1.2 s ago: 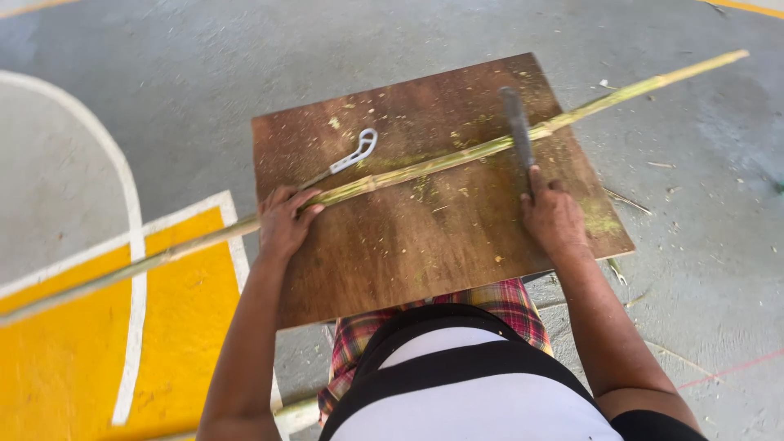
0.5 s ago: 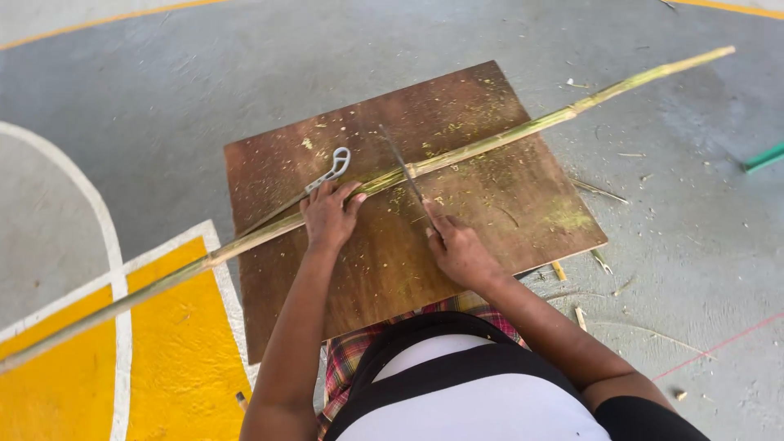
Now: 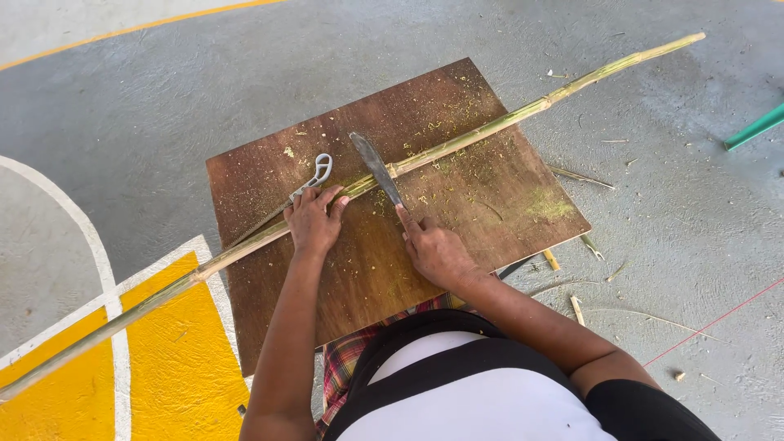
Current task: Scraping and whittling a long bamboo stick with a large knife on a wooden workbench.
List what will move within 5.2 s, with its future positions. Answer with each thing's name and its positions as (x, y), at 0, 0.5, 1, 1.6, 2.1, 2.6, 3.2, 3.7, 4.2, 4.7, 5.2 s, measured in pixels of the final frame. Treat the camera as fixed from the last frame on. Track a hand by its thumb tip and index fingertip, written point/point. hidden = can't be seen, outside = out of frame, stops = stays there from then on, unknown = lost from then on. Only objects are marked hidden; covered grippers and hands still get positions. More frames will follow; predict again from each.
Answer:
long bamboo stick: (374, 179) (373, 178) (370, 178) (373, 178) (371, 173) (373, 170) (371, 171) (370, 167) stops
large knife with dark handle: (387, 184) (385, 181) (383, 180) (387, 178) (383, 171) (395, 174) (386, 172) (388, 171) (387, 172) (386, 173) (390, 167)
left hand: (347, 201)/(339, 190) (349, 201)/(344, 186) (380, 186)/(371, 174) (380, 184)/(373, 176) (377, 177)/(374, 169) (381, 171)/(376, 164) (383, 173)/(371, 166) (378, 176)/(369, 161) (376, 167)/(366, 156) (371, 156)/(364, 156) (375, 158)/(368, 163)
right hand: (404, 236)/(404, 204) (409, 240)/(402, 205) (407, 237)/(402, 204) (405, 232)/(403, 197) (402, 221)/(401, 190) (413, 210)/(410, 181) (423, 221)/(413, 188) (422, 223)/(412, 185) (419, 223)/(411, 187) (416, 225)/(408, 186) (417, 216)/(410, 177)

